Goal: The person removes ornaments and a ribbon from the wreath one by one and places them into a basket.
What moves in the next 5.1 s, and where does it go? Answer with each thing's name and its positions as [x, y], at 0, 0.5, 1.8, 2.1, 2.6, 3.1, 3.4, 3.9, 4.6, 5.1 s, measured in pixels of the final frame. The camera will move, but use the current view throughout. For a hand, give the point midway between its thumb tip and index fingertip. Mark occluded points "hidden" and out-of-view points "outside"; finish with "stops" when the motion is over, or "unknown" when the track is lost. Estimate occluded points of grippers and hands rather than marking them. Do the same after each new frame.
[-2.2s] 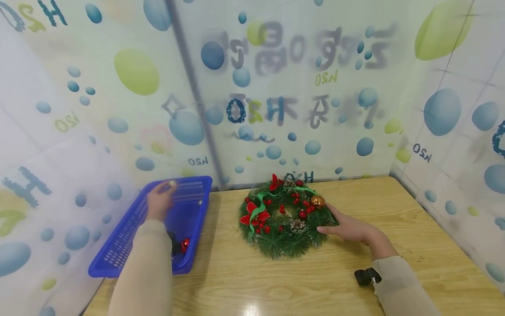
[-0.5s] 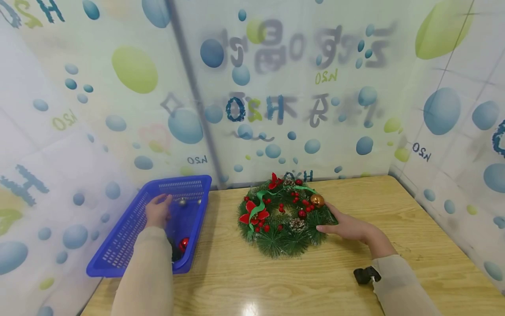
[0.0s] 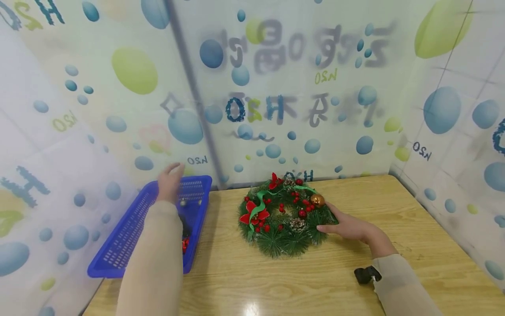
small dark red ball ornament: [299, 183] [299, 183] [299, 183] [299, 183] [299, 182] [299, 183] [299, 182] [299, 182] [296, 176] [284, 160]
left hand: [177, 163] [226, 139] [294, 173] [297, 179] [297, 181] [297, 182] [297, 182] [298, 182] [294, 175] [283, 159]

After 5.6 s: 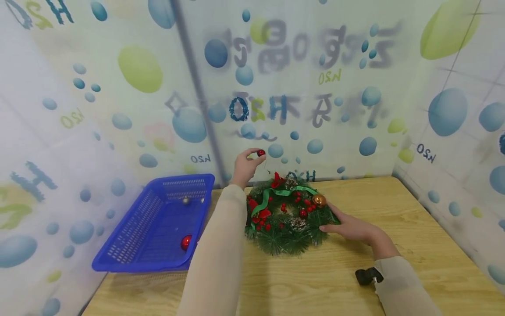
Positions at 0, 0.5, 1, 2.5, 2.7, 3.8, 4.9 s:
small dark red ball ornament: [261, 154] [237, 140] [196, 156] [176, 185] [176, 188] [176, 200] [180, 205]
left hand: [259, 152] [235, 140] [195, 154] [172, 183] [173, 186] [172, 199] [177, 206]

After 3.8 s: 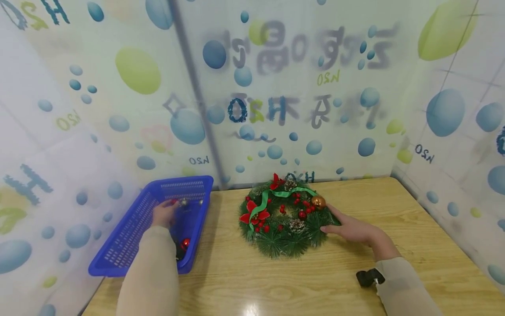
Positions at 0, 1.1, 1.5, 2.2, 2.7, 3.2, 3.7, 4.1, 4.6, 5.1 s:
left hand: [170, 202] [175, 208] [177, 205] [169, 203] [192, 161] [262, 143] [309, 172] [317, 190] [319, 199] [317, 203]

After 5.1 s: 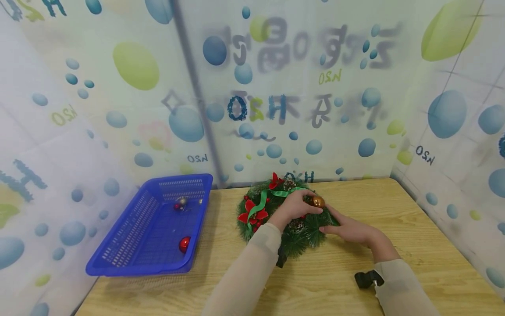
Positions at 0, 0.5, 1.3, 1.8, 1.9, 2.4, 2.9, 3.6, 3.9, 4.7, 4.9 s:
shiny gold ball ornament: [318, 202] [317, 200] [315, 192] [308, 183] [307, 183] [302, 183] [286, 180] [234, 174] [207, 175] [177, 174] [165, 172]
left hand: [317, 203] [315, 199] [313, 191] [306, 181] [305, 180] [299, 181] [284, 178] [233, 172] [206, 173] [173, 171] [165, 170]

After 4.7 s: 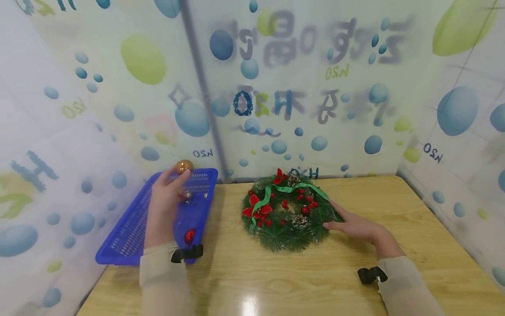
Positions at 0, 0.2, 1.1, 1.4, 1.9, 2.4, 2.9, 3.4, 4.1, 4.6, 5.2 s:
shiny gold ball ornament: [184, 168] [172, 167] [164, 191] [162, 201] [169, 218] stops
left hand: [179, 166] [171, 165] [166, 192] [167, 202] [165, 205] unknown

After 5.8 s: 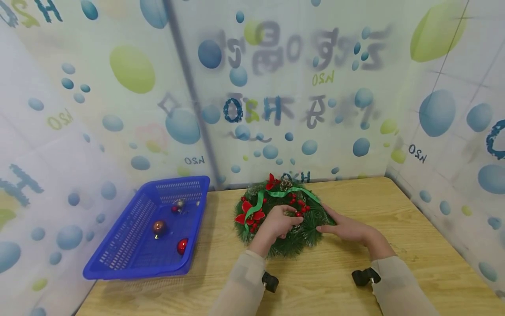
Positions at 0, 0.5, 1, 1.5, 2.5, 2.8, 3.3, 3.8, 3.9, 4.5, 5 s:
small shiny red ball ornament: [299, 215] [299, 215] [299, 214] [299, 207] [265, 181] [250, 179] [208, 183] [176, 197] [171, 198] [162, 209] hidden
left hand: [297, 213] [297, 213] [297, 213] [296, 205] [262, 177] [247, 176] [205, 181] [172, 194] [167, 196] [157, 206] [158, 208]

